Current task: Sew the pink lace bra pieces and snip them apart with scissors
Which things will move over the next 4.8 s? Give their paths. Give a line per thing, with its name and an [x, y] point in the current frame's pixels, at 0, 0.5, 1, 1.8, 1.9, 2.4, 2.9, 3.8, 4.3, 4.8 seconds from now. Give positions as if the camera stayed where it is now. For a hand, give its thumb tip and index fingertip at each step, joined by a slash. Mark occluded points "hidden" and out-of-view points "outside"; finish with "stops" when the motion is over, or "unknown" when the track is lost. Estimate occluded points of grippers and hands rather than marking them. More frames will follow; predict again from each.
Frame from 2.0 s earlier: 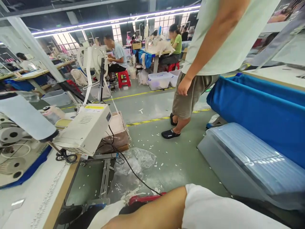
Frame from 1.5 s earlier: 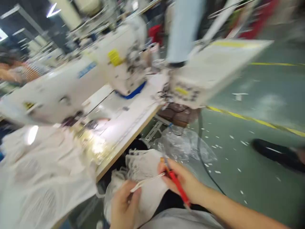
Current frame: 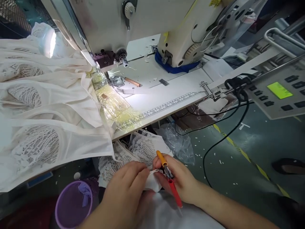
red and orange scissors: [167, 173] [170, 167] [168, 166] [179, 179] [182, 181] [183, 179] [184, 175] [214, 157] [233, 145] [178, 145]
pink lace bra piece: [152, 181] [150, 177] [144, 176] [151, 185] [153, 184] [152, 182] [152, 180] [154, 154] [146, 166] [130, 168]
left hand: [146, 190]/[150, 176] [148, 171]/[145, 174] [140, 166]/[139, 172] [156, 172]/[152, 179] [156, 171]/[151, 178] [154, 169]/[149, 176] [153, 168]/[149, 174] [117, 171]/[122, 155] [105, 207]/[116, 196] [101, 189]/[111, 177]
right hand: [158, 176]/[159, 172] [154, 175]/[157, 167] [155, 174]/[153, 168] [179, 204]/[178, 187] [182, 204]/[186, 188] [181, 203]/[191, 187] [175, 186]/[191, 181] unknown

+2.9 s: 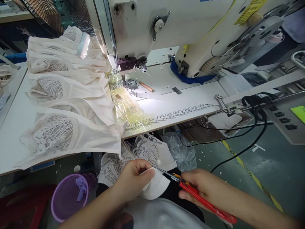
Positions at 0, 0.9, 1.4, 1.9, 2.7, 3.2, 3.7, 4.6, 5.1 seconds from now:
red and orange scissors: [188, 186] [224, 172] [247, 163] [187, 154] [138, 159] [152, 170] [165, 180] [148, 166] [158, 178]
pink lace bra piece: [155, 183] [159, 159] [149, 169] [133, 168] [145, 155] stops
pink lace bra piece: [67, 135] [67, 135] [67, 135] [67, 135] [79, 156] [102, 178] [126, 199] [119, 206] [137, 183]
left hand: [158, 172]/[153, 177] [120, 169]/[127, 154] [107, 200]/[119, 191] [102, 183]/[113, 174] [47, 134]/[40, 122] [54, 198]/[53, 206] [131, 173]/[140, 172] [128, 182]/[134, 188] [133, 172]/[138, 156]

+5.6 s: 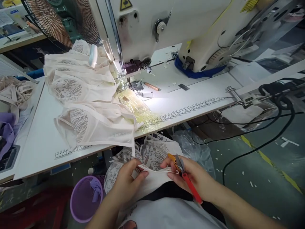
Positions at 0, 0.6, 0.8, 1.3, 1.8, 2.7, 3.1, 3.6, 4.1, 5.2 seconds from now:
red and orange scissors: [183, 173] [179, 168] [172, 168] [185, 166] [184, 178] [180, 180] [184, 180] [183, 181] [187, 180] [204, 174]
pink lace bra piece: [152, 181] [157, 179] [163, 183] [157, 182] [159, 184] [154, 184] [156, 184] [161, 184] [158, 184] [147, 176]
left hand: [144, 170]/[143, 172] [149, 174]/[151, 175] [158, 186]/[164, 191] [149, 170]/[147, 174] [149, 169]/[145, 169] [148, 168]/[146, 174] [151, 183]/[157, 174] [166, 174]/[165, 181] [167, 172]/[162, 175] [164, 187]/[150, 180]
right hand: [169, 175]/[168, 171] [168, 177]/[176, 175] [166, 178]/[172, 173] [175, 180]/[170, 169] [171, 176]/[177, 180] [171, 179]/[172, 180] [170, 180]/[181, 183] [172, 188]/[180, 180] [191, 202]/[192, 190] [181, 181]/[183, 175]

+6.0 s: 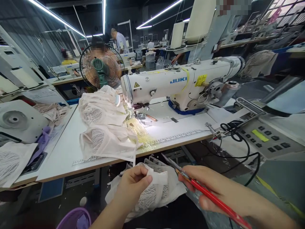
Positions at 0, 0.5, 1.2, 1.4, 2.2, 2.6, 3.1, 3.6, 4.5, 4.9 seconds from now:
red and orange scissors: [191, 181] [203, 178] [204, 179] [202, 179] [197, 175] [193, 164] [177, 171] [175, 167] [171, 122] [167, 121]
pink lace bra piece: [155, 190] [161, 176] [164, 176] [166, 176] [164, 175] [163, 176] [156, 176] [153, 179] [119, 180] [128, 174]
pink lace bra piece: [107, 142] [107, 142] [107, 142] [107, 142] [107, 142] [107, 142] [107, 142] [107, 142] [86, 137] [88, 142]
left hand: [154, 176]/[150, 181] [158, 166]/[156, 168] [168, 169]/[165, 173] [170, 169]/[166, 174] [167, 167]/[165, 171] [164, 167]/[162, 170] [155, 165]/[153, 168] [152, 162]/[151, 167] [91, 148]/[92, 148] [129, 156]/[129, 158]
right hand: [198, 201]/[192, 191] [196, 195]/[210, 179] [200, 199]/[210, 182] [200, 201]/[208, 185] [201, 191]/[207, 184] [191, 180]/[194, 173] [164, 167]/[169, 169] [162, 165]/[167, 166] [170, 123]/[174, 124] [143, 147]/[144, 145]

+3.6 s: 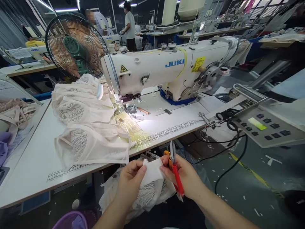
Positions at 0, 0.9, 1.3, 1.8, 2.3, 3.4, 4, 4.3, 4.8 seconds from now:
red and orange scissors: [173, 167] [164, 115] [161, 113] stops
pink lace bra piece: [151, 184] [110, 190] [120, 185] [119, 188] [118, 182] [120, 175] stops
pink lace bra piece: [91, 144] [63, 141] [64, 146] stops
left hand: [148, 165]/[147, 170] [69, 157]/[71, 156] [120, 163]/[120, 164] [114, 174]/[118, 175] [111, 166]/[114, 159] [112, 166]/[115, 158] [108, 168]/[113, 160] stops
right hand: [160, 167]/[164, 166] [163, 116]/[168, 116] [136, 149]/[137, 146] [130, 165]/[127, 170] [126, 164]/[122, 167] [127, 163]/[123, 167] [127, 161]/[120, 163] [127, 161]/[122, 164] [128, 163]/[123, 166]

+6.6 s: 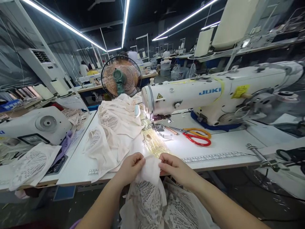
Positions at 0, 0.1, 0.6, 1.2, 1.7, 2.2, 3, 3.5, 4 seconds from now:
red and orange scissors: [193, 135] [193, 135] [193, 135] [188, 126] [180, 125] stops
pink lace bra piece: [149, 188] [150, 186] [147, 168] [151, 182] [153, 182] [154, 183] stops
small dark metal plate: hidden hidden hidden hidden [200, 133] [159, 151] [142, 158] stops
left hand: [146, 159]/[143, 166] [152, 159]/[148, 165] [143, 152]/[141, 143] [153, 172]/[155, 162] [147, 175]/[148, 182] [149, 173]/[149, 165] [151, 174]/[147, 162] stops
right hand: [157, 161]/[162, 165] [157, 160]/[160, 159] [166, 143]/[167, 145] [188, 127]/[190, 125] [197, 133]/[198, 130] [161, 152]/[160, 155] [146, 157]/[145, 160] [152, 156]/[154, 162] [150, 157]/[149, 161]

